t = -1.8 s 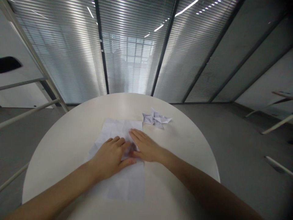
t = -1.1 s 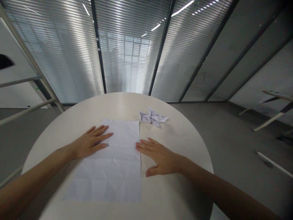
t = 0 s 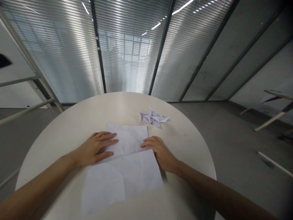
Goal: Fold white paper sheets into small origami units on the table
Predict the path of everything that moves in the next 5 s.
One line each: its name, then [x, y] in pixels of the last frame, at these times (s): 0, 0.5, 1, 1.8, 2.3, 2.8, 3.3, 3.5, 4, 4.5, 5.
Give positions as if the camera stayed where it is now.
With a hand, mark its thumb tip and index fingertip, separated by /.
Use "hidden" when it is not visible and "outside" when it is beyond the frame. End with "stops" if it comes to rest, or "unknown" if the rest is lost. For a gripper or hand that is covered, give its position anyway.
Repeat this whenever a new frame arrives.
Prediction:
white paper sheet: [124, 160] [123, 140] [128, 143] [123, 150] [122, 151] [123, 148] [122, 149] [124, 147] [124, 136] [125, 133] [125, 137]
left hand: [110, 154]/[118, 142] [99, 135]/[99, 121] [116, 152]/[123, 142] [116, 161]/[123, 140] [112, 142]/[117, 134] [112, 141]/[117, 133] [111, 147]/[118, 138] [107, 149]/[117, 145] [111, 146]/[113, 148] [113, 143]/[115, 128] [116, 147]/[122, 143]
right hand: [148, 153]/[143, 153] [143, 146]/[150, 146] [142, 165]/[134, 151] [128, 161]/[126, 137] [136, 182]/[124, 156] [122, 212]/[103, 178] [135, 178]/[125, 151] [134, 169]/[127, 151] [139, 161]/[131, 137] [136, 140]/[138, 120] [133, 143]/[125, 134]

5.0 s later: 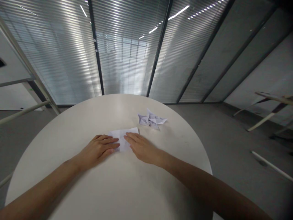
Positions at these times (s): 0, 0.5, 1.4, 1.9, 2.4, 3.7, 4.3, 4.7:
white paper sheet: [123, 140] [118, 145] [122, 141] [122, 140] [121, 137] [121, 138] [122, 139] [119, 144]
left hand: [113, 150]/[120, 146] [114, 154]/[118, 139] [111, 155]/[110, 130] [112, 152]/[112, 130] unknown
right hand: [131, 145]/[123, 137] [121, 151]/[119, 135] [131, 151]/[132, 127] [132, 148]/[132, 125] [135, 145]/[127, 137] [134, 142]/[136, 138] [131, 152]/[128, 148] [133, 148]/[135, 138]

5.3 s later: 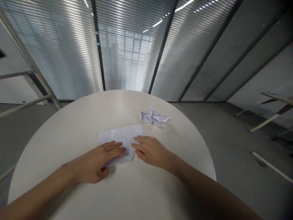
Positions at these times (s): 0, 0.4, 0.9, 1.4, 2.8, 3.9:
left hand: [103, 168]/[127, 156] [115, 145]/[116, 135] [122, 153]/[118, 148] [120, 147]/[114, 142] [117, 141]/[115, 142] [115, 139]/[115, 137]
right hand: [136, 151]/[132, 146] [130, 160]/[133, 151] [128, 162]/[133, 150] [133, 149]/[137, 147] [138, 142]/[134, 140] [139, 143]/[141, 137]

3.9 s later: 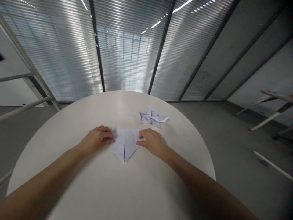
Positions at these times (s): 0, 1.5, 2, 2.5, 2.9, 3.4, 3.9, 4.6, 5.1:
white paper sheet: [125, 142] [126, 145] [129, 132] [127, 134] [127, 134] [127, 134] [127, 134] [120, 121] [123, 135]
left hand: [113, 140]/[114, 138] [112, 141]/[111, 137] [107, 135]/[110, 136] [114, 138]/[109, 144] [115, 136]/[118, 127] [116, 144]/[125, 143] [117, 144]/[115, 143] [118, 129]/[111, 134] [129, 139]/[122, 143]
right hand: [137, 143]/[139, 138] [141, 137]/[142, 137] [149, 131]/[144, 133] [139, 140]/[143, 142] [139, 136]/[140, 130] [139, 144]/[131, 141] [146, 142]/[143, 142] [141, 136]/[141, 137] [121, 150]/[125, 133]

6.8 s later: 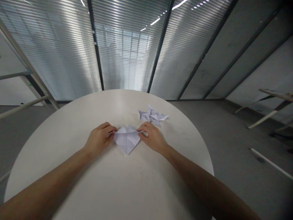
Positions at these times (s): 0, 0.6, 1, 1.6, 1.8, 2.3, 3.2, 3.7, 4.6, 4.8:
white paper sheet: [127, 139] [127, 139] [127, 140] [128, 140] [129, 138] [130, 137] [132, 146] [128, 149] stops
left hand: [112, 134]/[117, 132] [117, 141]/[125, 139] [116, 143]/[121, 143] [122, 146]/[125, 136] [125, 146]/[127, 143] [126, 160]/[131, 146] [122, 140]/[124, 132] [123, 141]/[119, 140] [121, 140]/[123, 139] [120, 144]/[128, 143]
right hand: [141, 134]/[137, 133] [135, 141]/[135, 142] [136, 144]/[129, 145] [137, 152]/[132, 151] [140, 144]/[134, 139] [147, 141]/[135, 136] [138, 133]/[137, 130] [130, 143]/[132, 139] [130, 146]/[133, 144] [129, 154]/[133, 144]

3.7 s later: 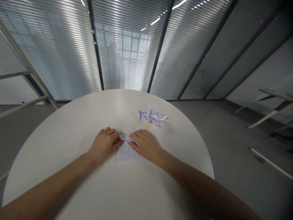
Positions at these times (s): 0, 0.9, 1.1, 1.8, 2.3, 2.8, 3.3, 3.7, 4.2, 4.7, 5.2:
white paper sheet: [127, 149] [127, 149] [127, 150] [130, 142] [128, 138] [128, 141] [129, 145] [128, 145] [129, 145] [129, 140] [127, 140]
left hand: [122, 141]/[118, 141] [121, 140]/[123, 139] [119, 145]/[127, 143] [125, 151]/[122, 152] [125, 163]/[136, 154] [118, 147]/[127, 144] [120, 140]/[122, 140] [118, 138]/[124, 135] [119, 140]/[125, 135] [117, 134]/[119, 133] [115, 145]/[122, 145]
right hand: [130, 143]/[131, 140] [130, 146]/[132, 144] [128, 154]/[132, 145] [135, 145]/[134, 139] [137, 136]/[136, 137] [140, 143]/[132, 142] [136, 142]/[138, 144] [136, 139]/[136, 132] [135, 141]/[136, 133] [137, 134]/[137, 136] [139, 140]/[136, 142]

